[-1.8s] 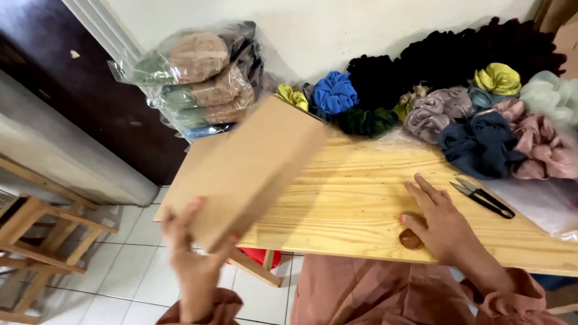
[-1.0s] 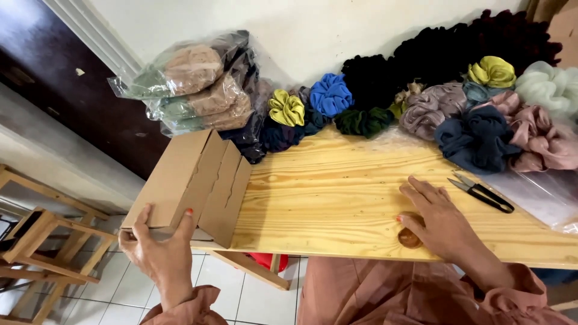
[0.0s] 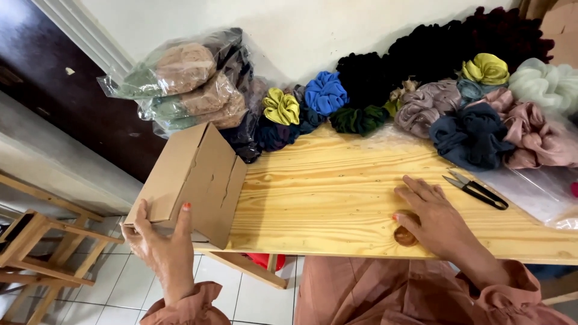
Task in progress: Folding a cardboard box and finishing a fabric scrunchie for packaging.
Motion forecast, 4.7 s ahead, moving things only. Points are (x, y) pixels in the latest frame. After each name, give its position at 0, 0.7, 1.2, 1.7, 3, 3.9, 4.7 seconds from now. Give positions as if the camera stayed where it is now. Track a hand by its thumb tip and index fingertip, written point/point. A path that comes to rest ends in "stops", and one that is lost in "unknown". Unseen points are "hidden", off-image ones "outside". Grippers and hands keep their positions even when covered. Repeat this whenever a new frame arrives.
folded brown cardboard box: (179, 179) (219, 117) stops
black thread snips: (477, 190) (477, 190) (477, 190) (477, 190) (477, 190) hidden (467, 177)
left hand: (185, 208)/(143, 202) (186, 208)/(138, 203) (187, 209)/(134, 204) (189, 209)/(133, 204) (186, 210)/(125, 207) (338, 137)/(315, 110) (378, 97)/(372, 75)
right hand: (396, 216)/(395, 190) (397, 216)/(396, 193) (398, 216)/(396, 192) (397, 216)/(396, 193) (398, 214)/(395, 190) (448, 202)/(448, 176) (477, 179)/(469, 175)

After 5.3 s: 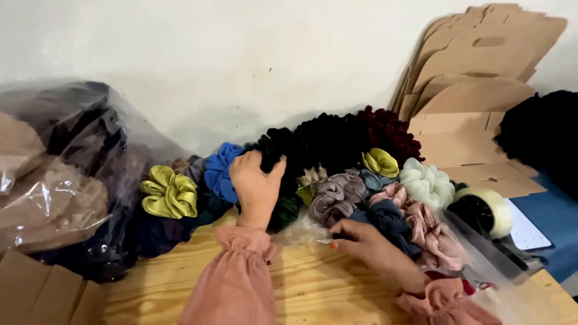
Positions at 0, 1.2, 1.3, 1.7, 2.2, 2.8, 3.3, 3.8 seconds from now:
black ruffled scrunchie: (278, 157) (303, 223) (303, 225) (307, 231) (307, 232) (307, 230) (306, 227) (309, 230)
black thread snips: (332, 240) (319, 245) (318, 248) (316, 248) (314, 242) (317, 238) (317, 245) (317, 238)
left hand: (282, 157)/(263, 170) (292, 240)/(293, 206) (294, 242)/(298, 206) (304, 254)/(303, 211) (299, 247)/(292, 202) (298, 247)/(285, 213) (290, 235)/(283, 218) (299, 236)/(300, 251)
right hand: (330, 240)/(330, 241) (324, 248)/(305, 241) (323, 250)/(305, 238) (315, 249)/(304, 236) (319, 244)/(306, 236) (325, 241)/(311, 235) (324, 246)/(309, 239) (325, 239)/(313, 237)

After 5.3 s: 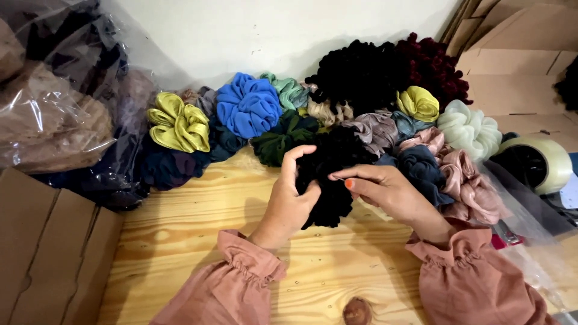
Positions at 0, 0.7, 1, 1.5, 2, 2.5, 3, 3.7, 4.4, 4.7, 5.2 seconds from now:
black ruffled scrunchie: (331, 174) (329, 178) (329, 179) (327, 178) (328, 180) (327, 180) (330, 179) (317, 186) (311, 185) stops
black thread snips: (343, 181) (347, 180) (343, 185) (344, 188) (341, 192) (342, 185) (357, 182) (324, 183) (332, 180) (336, 184) (333, 186)
left hand: (315, 184)/(312, 149) (320, 173)/(308, 185) (325, 185)/(310, 181) (310, 181)/(301, 174) (310, 184)/(308, 168) (314, 184)/(304, 175) (317, 186)/(320, 172) (314, 200)/(308, 188) (309, 189)/(306, 180) (307, 184)/(293, 180) (304, 188)/(297, 161)
right hand: (351, 183)/(335, 174) (357, 182)/(339, 173) (347, 188)/(336, 180) (345, 188)/(332, 181) (348, 192)/(330, 175) (347, 185)/(330, 180) (362, 186)/(343, 179) (329, 180)/(314, 180) (338, 182)/(322, 173) stops

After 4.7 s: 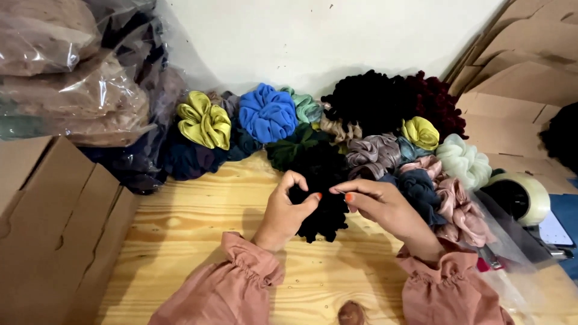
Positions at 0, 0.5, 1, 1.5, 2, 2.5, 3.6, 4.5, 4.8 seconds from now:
black thread snips: (344, 194) (342, 195) (346, 191) (348, 186) (343, 202) (340, 197) (346, 191) (337, 204) (339, 200)
left hand: (317, 191)/(305, 186) (315, 195)/(311, 170) (317, 203)/(320, 185) (317, 206)/(315, 183) (314, 206)/(320, 188) (321, 199)/(316, 203) (315, 206)/(312, 187) (313, 195)/(320, 182) (319, 203)/(312, 193)
right hand: (348, 194)/(333, 186) (347, 195)/(331, 186) (353, 192)/(338, 181) (356, 190)/(342, 178) (346, 202)/(332, 192) (346, 198)/(332, 188) (353, 192)/(337, 178) (342, 205)/(329, 187) (344, 199)/(328, 196)

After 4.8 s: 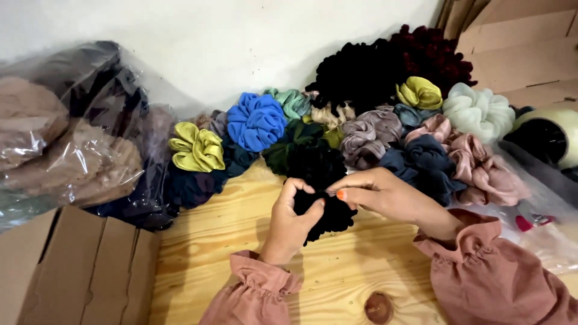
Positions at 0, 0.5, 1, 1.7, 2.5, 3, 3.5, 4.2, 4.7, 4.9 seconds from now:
black thread snips: (335, 192) (333, 195) (334, 191) (340, 181) (338, 187) (339, 186) (337, 192) (339, 185) (337, 189) (336, 189)
left hand: (320, 199)/(311, 190) (318, 206)/(312, 187) (316, 204)/(310, 182) (317, 206)/(312, 187) (321, 193)/(303, 178) (322, 200)/(307, 182) (326, 205)/(312, 185) (329, 208)/(321, 190) (322, 204)/(306, 179) (320, 202)/(298, 164)
right hand: (340, 190)/(323, 191) (338, 193)/(320, 188) (340, 188)/(322, 182) (345, 180)/(330, 174) (345, 186)/(329, 180) (345, 186)/(328, 179) (341, 190)/(329, 188) (346, 186)/(330, 184) (341, 187)/(329, 184) (341, 189)/(328, 181)

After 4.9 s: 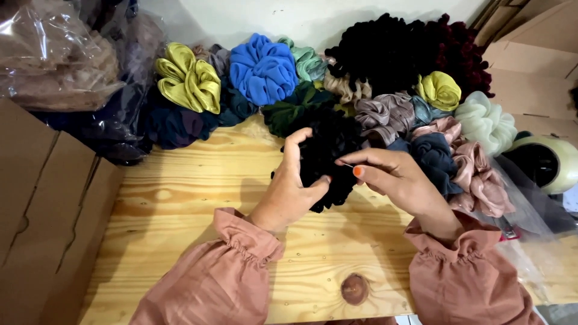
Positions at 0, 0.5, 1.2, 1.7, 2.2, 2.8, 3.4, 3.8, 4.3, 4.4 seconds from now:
black ruffled scrunchie: (327, 160) (327, 164) (327, 164) (327, 166) (326, 167) (325, 157) (322, 148) (321, 157) stops
black thread snips: (350, 166) (344, 180) (350, 174) (348, 172) (350, 169) (353, 167) (351, 167) (347, 171) stops
left hand: (329, 176)/(314, 129) (332, 173)/(315, 148) (328, 178)/(320, 150) (329, 180)/(323, 154) (333, 180)/(322, 157) (326, 163)/(315, 147) (322, 162)/(311, 144) (324, 164)/(312, 148) (314, 169)/(311, 150) (314, 167)/(310, 150)
right hand: (356, 167)/(343, 156) (348, 181)/(336, 175) (355, 175)/(340, 169) (353, 174)/(340, 167) (357, 171)/(342, 165) (359, 169)/(346, 158) (357, 170)/(344, 161) (349, 171)/(336, 163) stops

